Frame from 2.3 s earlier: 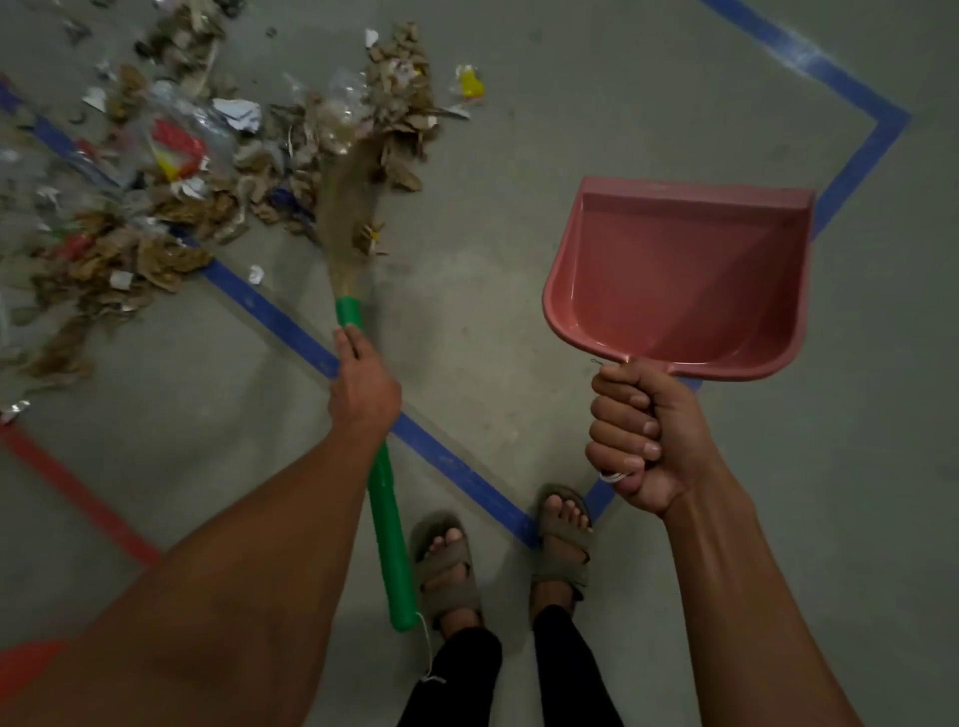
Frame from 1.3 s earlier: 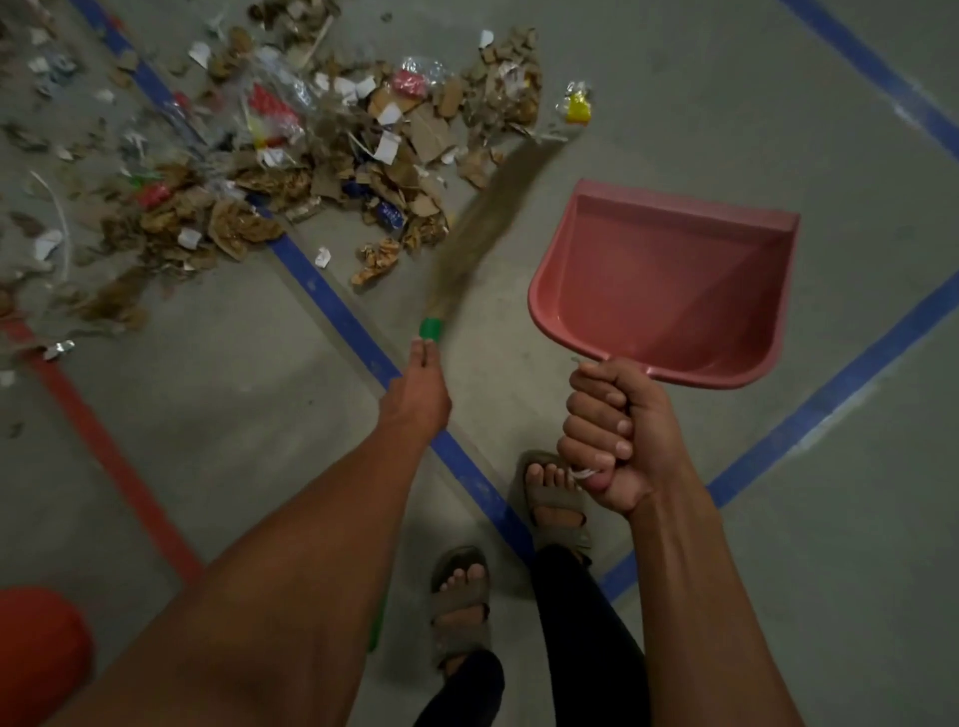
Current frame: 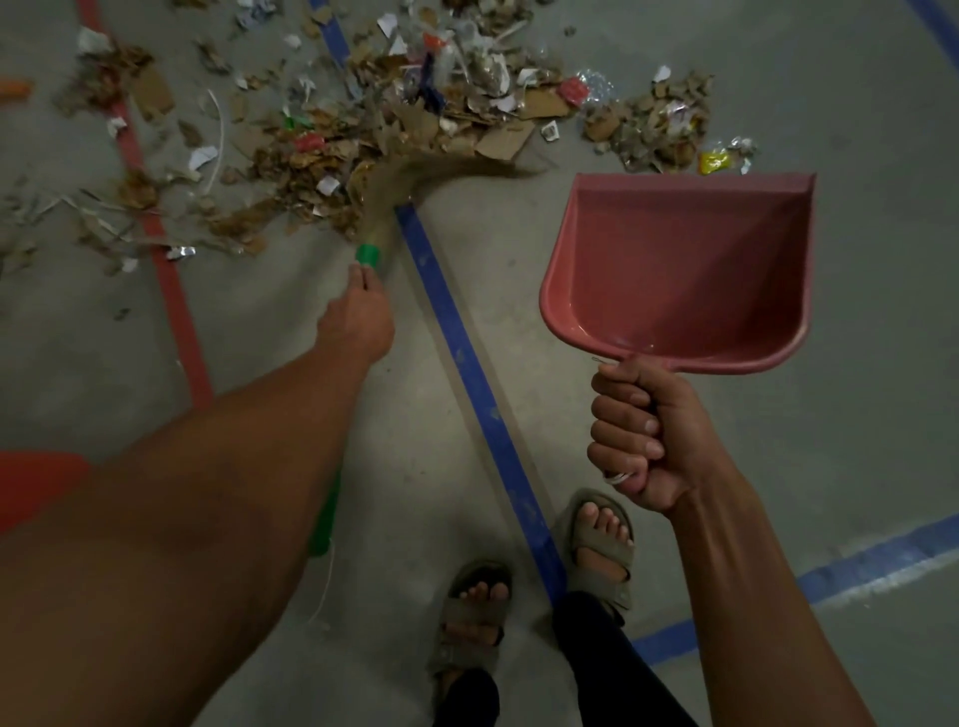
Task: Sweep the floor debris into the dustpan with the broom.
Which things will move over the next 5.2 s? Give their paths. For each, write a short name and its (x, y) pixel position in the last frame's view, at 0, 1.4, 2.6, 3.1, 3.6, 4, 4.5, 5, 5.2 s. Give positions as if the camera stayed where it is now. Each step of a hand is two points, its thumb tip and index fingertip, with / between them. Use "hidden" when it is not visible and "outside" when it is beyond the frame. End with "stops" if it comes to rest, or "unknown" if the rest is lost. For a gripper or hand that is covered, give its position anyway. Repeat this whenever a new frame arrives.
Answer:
grass broom with green handle: (367, 258) (253, 250) (719, 242) (568, 167) (692, 206) (662, 234) (555, 138) (433, 112) (382, 73)
red plastic dustpan: (682, 277) (592, 247) outside (935, 211) (938, 234) (908, 207) (778, 90) (650, 53) (631, 44)
pile of cardboard, paper and plastic scraps: (405, 120) (374, 106) (374, 106) (383, 87) (382, 90) (382, 90) (382, 90) (364, 68) (345, 54)
left hand: (371, 317)/(357, 266) (287, 298)/(247, 258) (692, 292)/(708, 246) (584, 233)/(562, 182) (656, 279)/(677, 216) (633, 290)/(653, 245) (521, 211)/(542, 154) (420, 161)/(422, 119) (387, 130)/(372, 84)
right hand: (601, 373)/(648, 401) (533, 348)/(576, 371) (868, 295)/(912, 330) (813, 280)/(855, 310) (812, 300)/(851, 330) (790, 271)/(824, 296) (682, 178)/(717, 200) (583, 146)/(617, 160) (567, 137)/(601, 151)

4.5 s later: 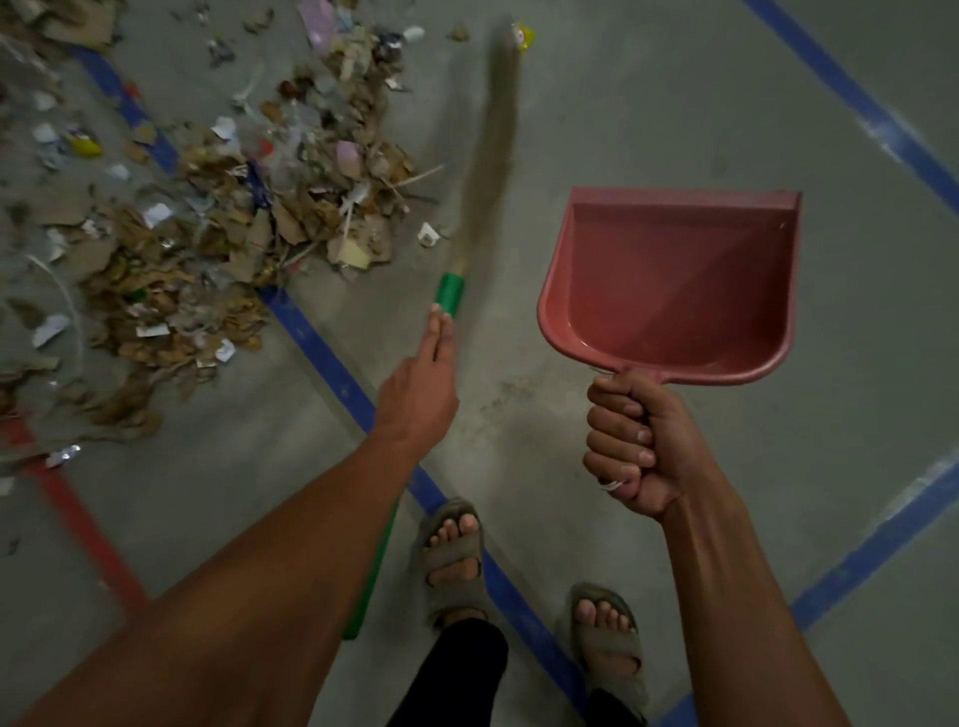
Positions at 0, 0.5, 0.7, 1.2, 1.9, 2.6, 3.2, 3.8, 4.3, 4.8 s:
grass broom with green handle: (448, 295) (304, 283) (231, 260) (317, 247) (225, 185) (464, 82) (268, 98) (322, 156) (270, 128) (393, 139)
red plastic dustpan: (671, 288) (526, 262) (503, 255) (461, 117) (467, 52) outside outside outside outside outside
pile of cardboard, paper and plastic scraps: (232, 217) (210, 230) (181, 229) (134, 194) (86, 135) outside (145, 43) (139, 136) (145, 169) (171, 216)
left hand: (435, 381)/(439, 316) (307, 342)/(295, 292) (257, 322)/(223, 274) (312, 331)/(306, 265) (274, 248)/(225, 204) (464, 135)/(459, 95) (318, 148)/(267, 116) (348, 206)/(322, 170) (317, 185)/(270, 143) (404, 192)/(390, 150)
right hand: (597, 387)/(640, 412) (482, 371)/(523, 389) (462, 365)/(504, 381) (421, 257)/(464, 269) (421, 187)/(462, 200) (526, 26)/(563, 29) (502, 45)/(538, 46) (463, 92)/(502, 93) (470, 76)/(511, 83) (494, 73)/(531, 76)

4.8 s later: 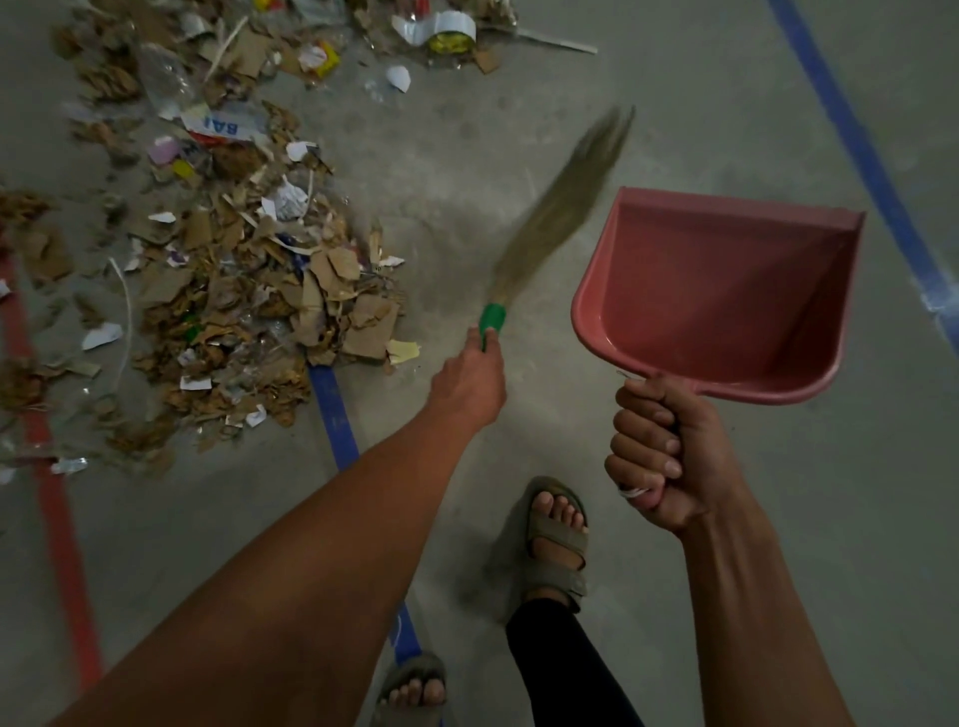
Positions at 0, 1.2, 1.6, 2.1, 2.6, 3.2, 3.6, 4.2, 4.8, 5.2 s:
grass broom with green handle: (491, 319) (246, 461) (110, 436) (221, 532) (123, 465) (383, 435) (323, 351) (462, 308) (440, 88) outside
red plastic dustpan: (718, 297) (422, 402) (267, 451) (261, 392) (333, 342) (525, 260) (650, 224) (867, 81) outside outside
pile of cardboard, paper and plastic scraps: (255, 262) (255, 262) (152, 284) outside (10, 332) (142, 301) (165, 276) (227, 221) stops
left hand: (484, 378)/(485, 325) (227, 524)/(243, 460) (116, 511)/(103, 451) (194, 597)/(215, 529) (135, 541)/(115, 481) (365, 493)/(374, 437) (345, 419)/(312, 364) (468, 351)/(452, 327) (476, 165)/(430, 112) (526, 52)/outside
right hand: (626, 387)/(667, 419) (374, 522)/(422, 552) (244, 589)/(289, 625) (259, 536)/(301, 570) (315, 490)/(362, 517) (474, 399)/(522, 425) (563, 358)/(620, 382) (733, 248)/(798, 276) (718, 43)/(785, 54) outside

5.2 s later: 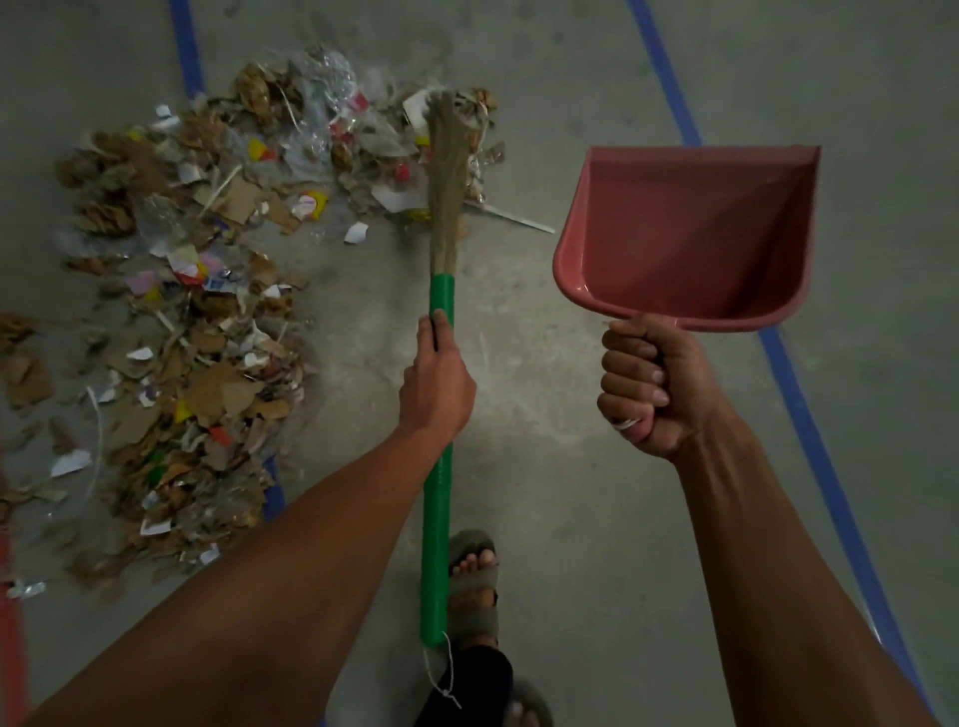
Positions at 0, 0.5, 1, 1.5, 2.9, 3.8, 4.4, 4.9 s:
grass broom with green handle: (442, 300) (512, 283) (404, 310) (435, 293) (349, 238) (472, 150) (347, 249) (333, 235)
red plastic dustpan: (688, 240) (677, 185) (633, 139) (612, 140) (549, 148) (599, 38) (513, 90) (526, 114)
pile of cardboard, paper and plastic scraps: (202, 300) (202, 300) (226, 284) (207, 290) (207, 290) (215, 272) (208, 318) (195, 319)
left hand: (449, 361)/(431, 312) (516, 322)/(504, 293) (440, 336)/(400, 324) (476, 329)/(433, 310) (380, 264)/(345, 247) (495, 181)/(471, 168) (390, 274)/(352, 264) (379, 268)/(341, 252)
right hand: (611, 333)/(653, 356) (622, 271)/(662, 283) (600, 230)/(638, 233) (579, 233)/(617, 237) (511, 252)/(548, 259) (560, 115)/(588, 121) (486, 179)/(518, 181) (496, 206)/(530, 214)

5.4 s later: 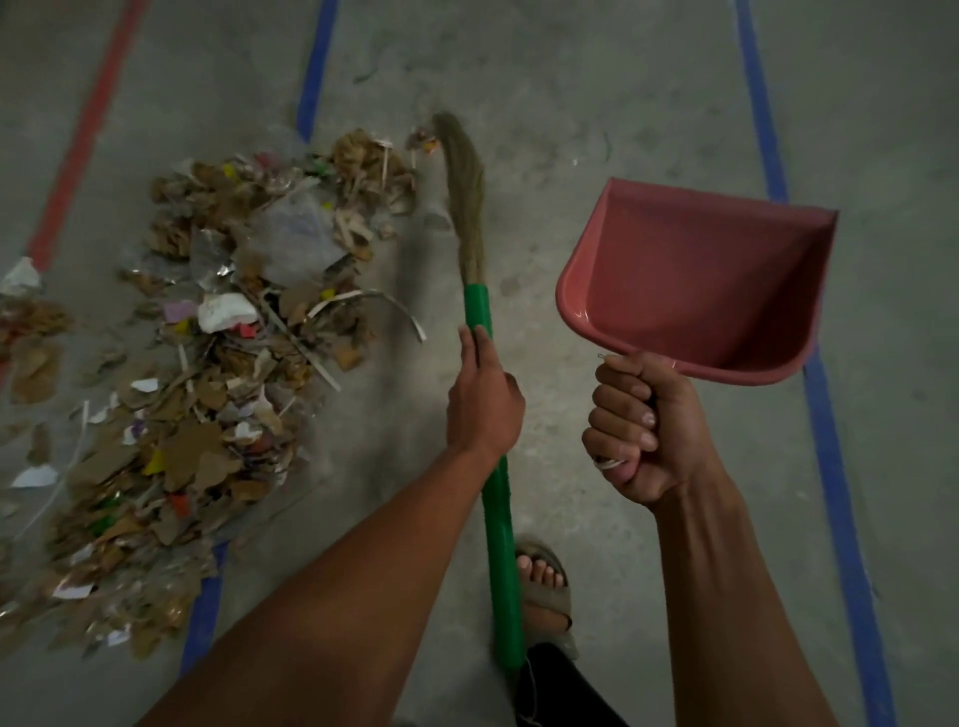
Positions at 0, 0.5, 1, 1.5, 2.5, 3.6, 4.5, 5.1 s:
grass broom with green handle: (477, 309) (566, 242) (388, 334) (292, 389) (346, 377) (260, 491) (99, 668) outside
red plastic dustpan: (698, 282) (749, 218) (636, 271) (542, 347) (476, 369) (406, 463) outside outside
pile of cardboard, paper and plastic scraps: (225, 345) (225, 345) (228, 348) (226, 371) (215, 370) (215, 370) (111, 445) outside
left hand: (499, 371)/(473, 323) (574, 278)/(560, 255) (431, 367)/(386, 349) (339, 434)/(301, 409) (369, 435)/(348, 390) (262, 576)/(253, 511) outside/(91, 701) outside
right hand: (607, 366)/(646, 397) (670, 287)/(703, 312) (572, 350)/(609, 371) (481, 444)/(522, 467) (426, 472)/(466, 501) (362, 574)/(401, 618) outside outside

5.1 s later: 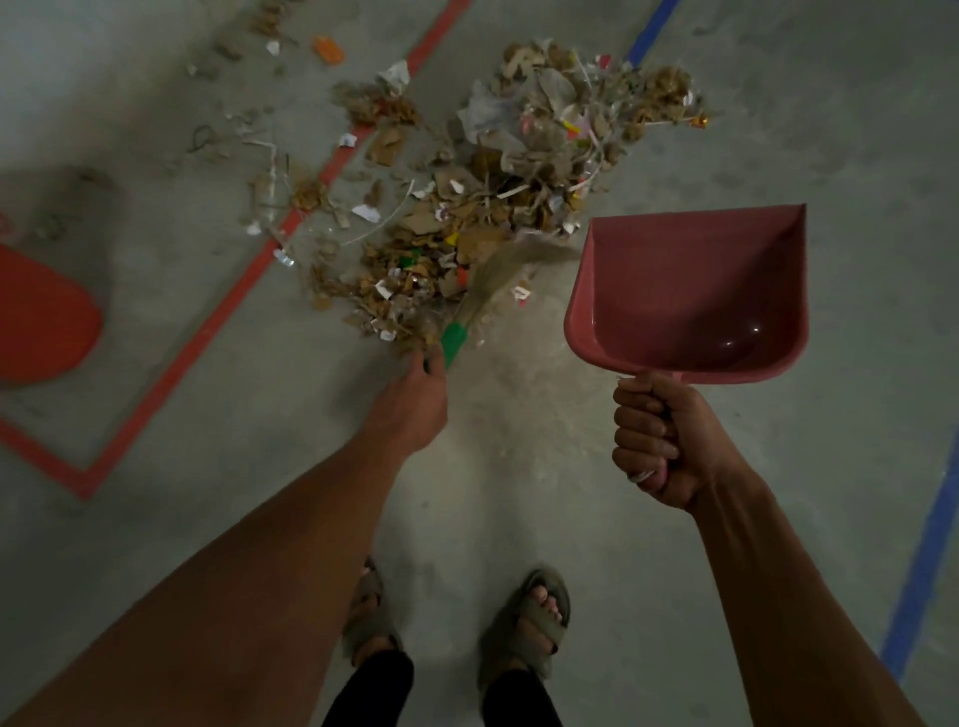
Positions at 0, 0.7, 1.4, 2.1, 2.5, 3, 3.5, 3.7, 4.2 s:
grass broom with green handle: (451, 342) (260, 402) (304, 329) (160, 286) (160, 309) (236, 268) (139, 289) (164, 314) (232, 293)
red plastic dustpan: (691, 297) (420, 286) (353, 275) (225, 192) (223, 161) (233, 168) (191, 205) (200, 226) (224, 243)
pile of cardboard, paper and plastic scraps: (494, 195) (345, 204) (372, 172) (402, 128) (402, 128) (325, 108) (241, 135) (241, 135) (238, 148)
left hand: (437, 391)/(428, 341) (277, 419)/(261, 416) (300, 368)/(296, 335) (158, 330)/(140, 291) (178, 327)/(157, 319) (223, 316)/(222, 273) (145, 327)/(123, 294) (171, 337)/(156, 312) (210, 337)/(219, 288)
right hand: (622, 388)/(662, 410) (387, 361)/(411, 375) (327, 345)/(346, 357) (213, 262)/(224, 266) (214, 227)/(224, 228) (220, 230)/(230, 234) (166, 265)/(173, 274) (178, 283)/(184, 292) (199, 297)/(202, 308)

